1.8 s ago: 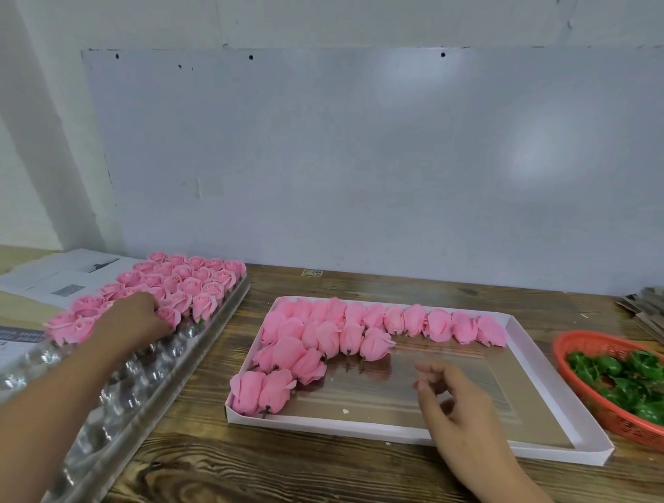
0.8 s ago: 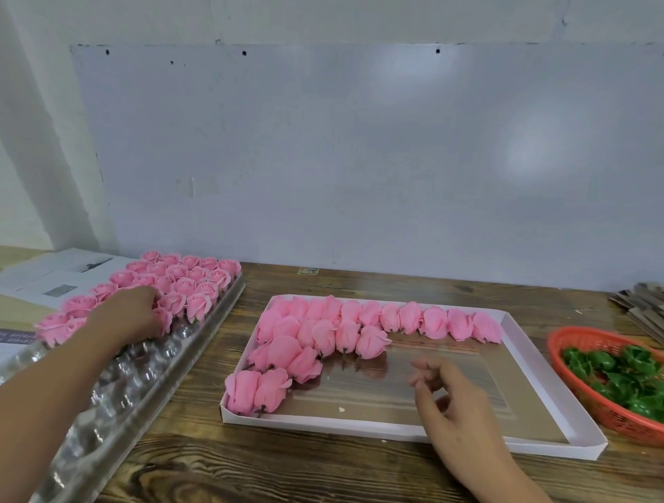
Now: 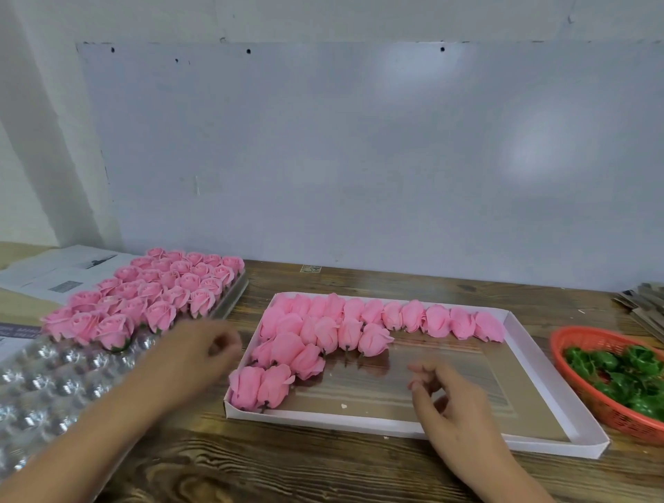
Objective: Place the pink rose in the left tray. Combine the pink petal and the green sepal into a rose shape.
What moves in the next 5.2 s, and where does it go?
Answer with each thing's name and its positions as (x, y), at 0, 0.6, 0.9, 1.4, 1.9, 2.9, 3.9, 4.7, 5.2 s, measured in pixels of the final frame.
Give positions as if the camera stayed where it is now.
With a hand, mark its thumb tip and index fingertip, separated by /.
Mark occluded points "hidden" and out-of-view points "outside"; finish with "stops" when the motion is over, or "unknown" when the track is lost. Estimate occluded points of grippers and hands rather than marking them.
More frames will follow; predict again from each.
pink rose: (275, 386) (275, 386) (270, 385) (298, 380) (385, 351) (370, 375) (350, 365) (370, 374) (373, 370)
left hand: (239, 347)/(239, 353) (249, 435)/(249, 424) (254, 425)/(251, 419) (248, 413)/(256, 407) (394, 362)/(406, 358) (411, 392)/(407, 364) (388, 356)/(394, 357) (394, 372)/(391, 358) (391, 375)/(386, 349)
right hand: (412, 388)/(404, 373) (310, 398)/(321, 398) (272, 377)/(279, 393) (300, 384)/(300, 390) (391, 362)/(372, 346) (375, 375)/(346, 353) (362, 383)/(335, 367) (378, 354)/(357, 382) (380, 365)/(371, 352)

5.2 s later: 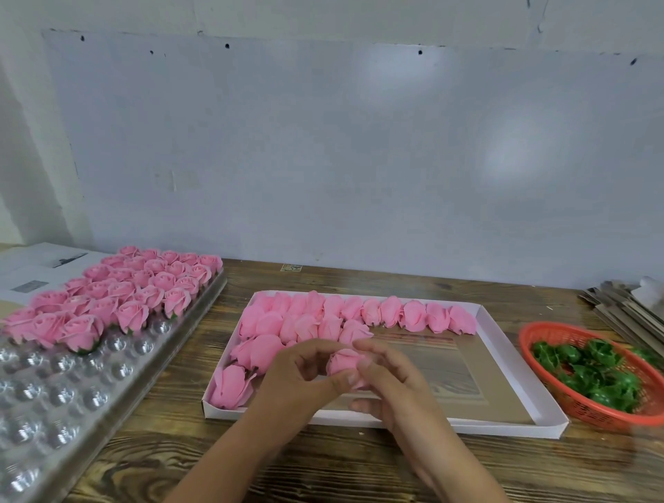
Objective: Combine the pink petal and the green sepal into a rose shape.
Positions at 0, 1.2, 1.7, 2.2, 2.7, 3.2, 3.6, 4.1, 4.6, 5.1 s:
pink rose: (347, 367) (358, 375) (356, 370) stops
left hand: (363, 372)/(359, 346) (358, 387)/(356, 359) (350, 378)/(351, 357) (354, 378)/(351, 357) (352, 377)/(351, 355) (351, 375)/(350, 354) stops
right hand: (355, 362)/(346, 349) (365, 357)/(346, 372) (444, 336)/(433, 332) (540, 359)/(537, 363) (533, 341)/(564, 369) (563, 343)/(562, 351) (555, 353)/(558, 365) (594, 356)/(576, 353) (598, 357)/(595, 362) (599, 361)/(589, 366)

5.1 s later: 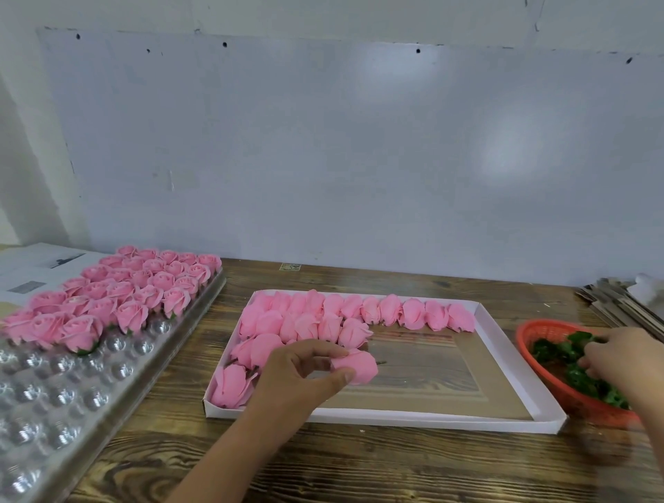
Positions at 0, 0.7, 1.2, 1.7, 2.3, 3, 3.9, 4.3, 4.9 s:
green sepal: (581, 341) (433, 336) (386, 354) (382, 350) (375, 354) (370, 353) (371, 353) (371, 355) (365, 367)
left hand: (351, 372)/(349, 349) (352, 371)/(349, 350) (353, 369)/(347, 345) (346, 363)/(340, 340) (349, 367)/(343, 342) (345, 360)/(341, 341) (346, 361)/(342, 339) (345, 361)/(340, 342) (352, 367)/(353, 351)
right hand: (596, 358)/(586, 362) (438, 341)/(417, 344) (390, 358)/(359, 347) (381, 357)/(367, 336) (374, 366)/(367, 341) (374, 371)/(366, 338) (375, 366)/(367, 344) (374, 371)/(367, 346) (373, 374)/(362, 362)

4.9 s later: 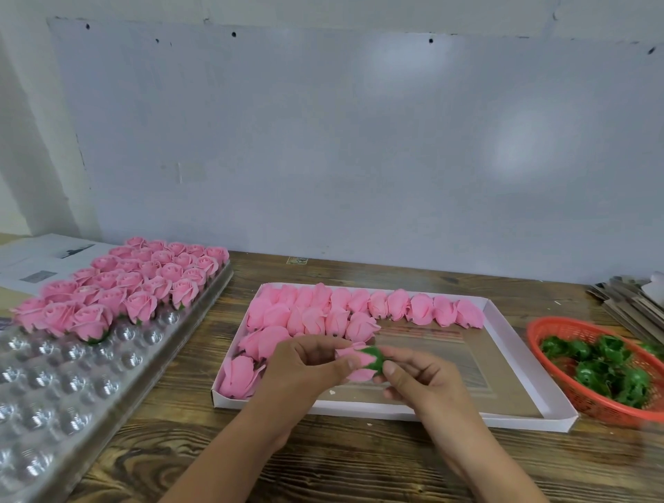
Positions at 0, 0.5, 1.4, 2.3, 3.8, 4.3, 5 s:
pink rose: (357, 363) (359, 373) (361, 396) (361, 384) (367, 378) (365, 382) (369, 377)
green sepal: (373, 360) (375, 369) (370, 406) hidden hidden hidden hidden
left hand: (361, 360)/(362, 344) (367, 371)/(366, 355) (378, 362)/(381, 355) (395, 397)/(398, 370) (389, 398)/(383, 342) (391, 407)/(390, 356) (388, 410)/(383, 350)
right hand: (382, 368)/(370, 355) (378, 378)/(367, 360) (354, 419)/(345, 381) (356, 409)/(344, 378) (355, 411)/(355, 376) (353, 410)/(352, 379) (359, 409)/(354, 371)

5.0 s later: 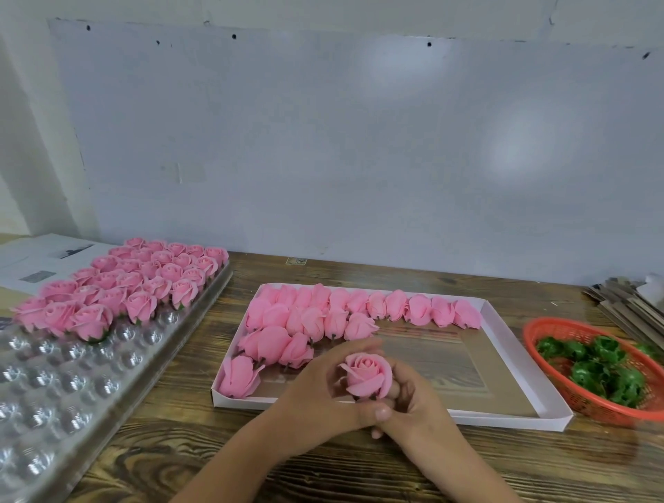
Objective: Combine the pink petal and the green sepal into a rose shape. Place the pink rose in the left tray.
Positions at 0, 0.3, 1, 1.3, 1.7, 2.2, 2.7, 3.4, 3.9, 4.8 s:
pink rose: (367, 375) (367, 368) (178, 282) (163, 298) (171, 305) stops
pink rose: (361, 327) (361, 327) (361, 327) (361, 327) (361, 327) (361, 327) (361, 327) (359, 328) (355, 321) (384, 330)
left hand: (385, 409)/(381, 350) (383, 397)/(376, 352) (192, 303)/(183, 284) (167, 316)/(157, 304) (165, 320)/(153, 323) (161, 321)/(168, 308) (282, 348)/(274, 358) (325, 418)/(321, 423) (326, 418)/(322, 423) (385, 338)/(394, 342)
right hand: (357, 408)/(352, 370) (358, 398)/(362, 367) (372, 394)/(369, 359) (373, 395)/(368, 359) (373, 396)/(366, 362) (374, 395)/(366, 361) (378, 392)/(367, 364) (368, 338)/(368, 350) (351, 327)/(357, 332) (389, 339)/(387, 333)

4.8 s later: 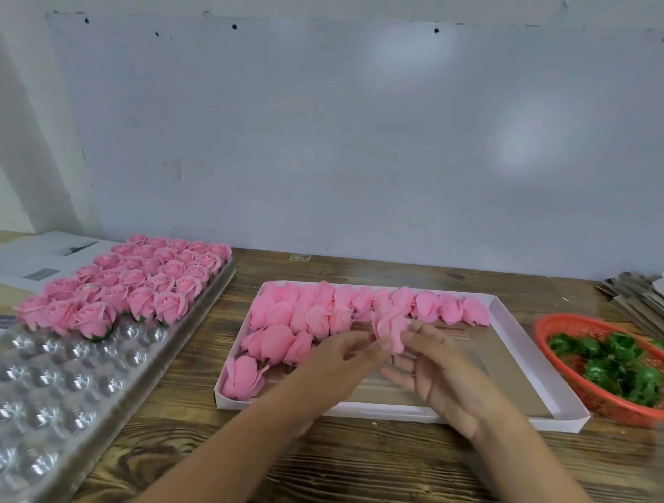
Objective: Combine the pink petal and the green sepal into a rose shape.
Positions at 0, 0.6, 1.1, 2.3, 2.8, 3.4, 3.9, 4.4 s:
pink rose: (391, 329) (364, 331) (351, 340) (351, 344) (354, 345) (379, 356) stops
left hand: (392, 337)/(402, 340) (396, 338)/(402, 332) (397, 339)/(396, 336) (391, 328)/(396, 339) (395, 329)/(394, 339) (396, 379)/(393, 334) (374, 358)/(384, 337) (378, 359)/(381, 347)
right hand: (396, 338)/(394, 331) (380, 354)/(366, 333) (364, 362)/(343, 355) (370, 345)/(346, 376) (370, 343)/(344, 352) (391, 323)/(368, 359) (384, 337)/(370, 329) (389, 340)/(373, 341)

